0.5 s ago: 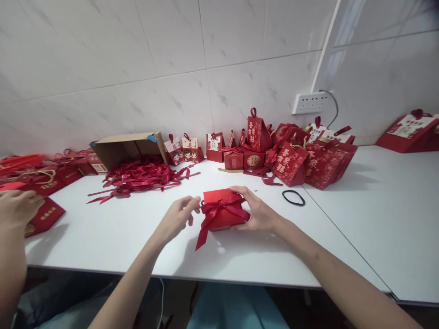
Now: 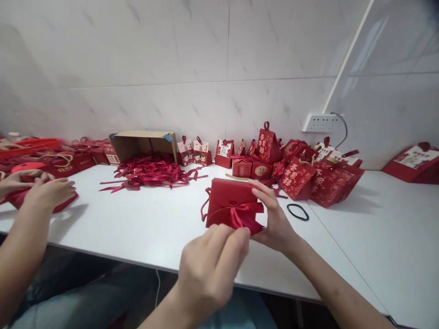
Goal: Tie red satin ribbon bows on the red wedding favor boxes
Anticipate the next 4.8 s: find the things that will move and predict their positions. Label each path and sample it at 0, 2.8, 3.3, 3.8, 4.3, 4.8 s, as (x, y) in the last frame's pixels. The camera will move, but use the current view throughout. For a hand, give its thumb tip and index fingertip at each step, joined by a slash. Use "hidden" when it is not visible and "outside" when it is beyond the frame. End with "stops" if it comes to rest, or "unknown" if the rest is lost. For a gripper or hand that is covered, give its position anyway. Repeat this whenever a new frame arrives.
red favor box with gold emblem: hidden hidden (288, 190) (288, 190) (280, 194) (239, 191)
red satin ribbon: hidden hidden (293, 179) (293, 179) (283, 182) (237, 181)

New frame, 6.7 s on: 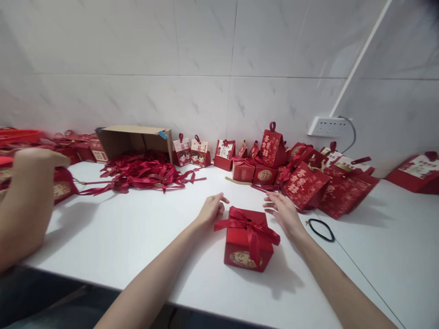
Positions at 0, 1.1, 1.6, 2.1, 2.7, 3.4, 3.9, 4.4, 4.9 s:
red favor box with gold emblem: (248, 241) (248, 241) (248, 241) (248, 241) (252, 243) (255, 230) stops
red satin ribbon: (248, 225) (248, 225) (248, 225) (248, 225) (254, 225) (255, 214) (258, 207) (254, 209) (254, 211)
left hand: (224, 193)/(228, 204) (232, 216)/(233, 218) (234, 215)/(236, 219) (231, 200)/(232, 210) (244, 217)/(248, 211) (241, 212)/(230, 222) (227, 197)/(218, 206) (193, 174)/(195, 179) (187, 175)/(184, 187)
right hand: (266, 195)/(265, 195) (248, 211)/(248, 218) unknown

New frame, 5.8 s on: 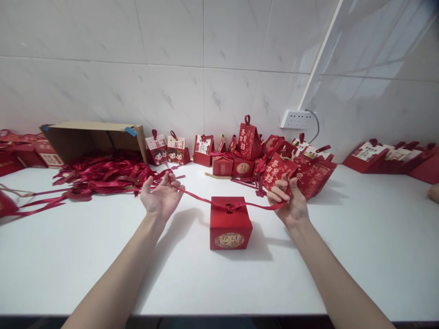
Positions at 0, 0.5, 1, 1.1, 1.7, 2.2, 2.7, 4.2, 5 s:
red favor box with gold emblem: (230, 225) (230, 225) (230, 225) (230, 225) (230, 225) (229, 224) (230, 219) (228, 248) (226, 274)
red satin ribbon: (229, 207) (226, 212) (229, 209) (226, 210) (229, 208) (227, 205) (228, 204) (228, 235) (230, 254)
left hand: (153, 177)/(163, 176) (161, 181)/(165, 182) (163, 181)/(166, 184) (163, 180)/(167, 183) (163, 182)/(163, 182) (225, 230)/(228, 201) (221, 208)/(226, 204) (216, 218)/(218, 226) (222, 238)/(223, 239)

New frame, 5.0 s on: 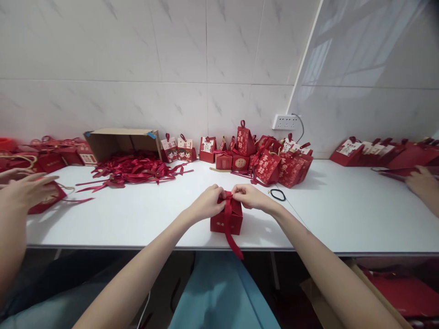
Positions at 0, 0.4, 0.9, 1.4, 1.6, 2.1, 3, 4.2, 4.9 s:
red satin ribbon: (228, 198) (226, 198) (224, 197) (225, 193) (229, 191) (224, 191) (232, 144) (219, 148) (222, 162)
left hand: (224, 201)/(225, 203) (221, 196)/(221, 196) (217, 189)/(217, 188) (197, 178)/(198, 180) (195, 182)/(195, 174) (187, 171)/(187, 179) (221, 150)/(220, 148) (224, 142)/(230, 140) (220, 150)/(223, 152)
right hand: (234, 198)/(234, 199) (227, 200)/(231, 201) (229, 201)/(236, 200) (229, 191)/(237, 193) (241, 178)/(248, 181) (253, 167)/(255, 167) (240, 143)/(238, 145) (222, 143)/(217, 141) (238, 158)/(235, 167)

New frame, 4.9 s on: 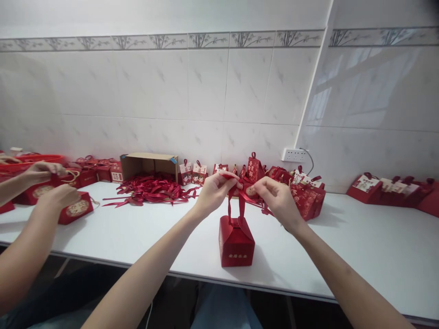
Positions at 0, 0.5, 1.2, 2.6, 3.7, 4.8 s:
red satin ribbon: (239, 189) (239, 198) (240, 186) (237, 226) (238, 231) (233, 223)
left hand: (238, 179)/(240, 181) (240, 194)/(249, 192) (236, 182)/(238, 184) (216, 217)/(214, 225) (224, 229)/(216, 238) (231, 224)/(224, 224)
right hand: (254, 187)/(250, 195) (241, 195)/(239, 194) (251, 180)/(258, 175) unknown

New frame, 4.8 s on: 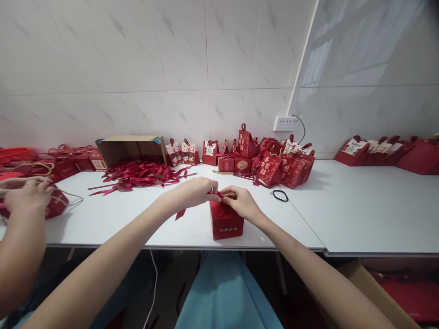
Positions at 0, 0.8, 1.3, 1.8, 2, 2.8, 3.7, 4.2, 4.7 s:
red satin ribbon: (221, 198) (221, 200) (223, 199) (227, 201) (227, 200) (229, 203) (227, 207) (228, 207) (229, 204)
left hand: (219, 199)/(212, 200) (220, 193)/(219, 195) (226, 203)/(224, 208) (228, 193)/(229, 204) (228, 193)/(229, 202) (215, 202)/(215, 205) (221, 209)/(215, 213) (217, 205)/(213, 211) (215, 207)/(211, 214)
right hand: (222, 199)/(218, 195) (223, 202)/(228, 195) (228, 198)/(230, 195) (231, 196)/(232, 197) (230, 202)/(230, 202) (249, 203)/(244, 208) (233, 210)/(242, 215) (238, 206)/(244, 211) (243, 207)/(244, 209)

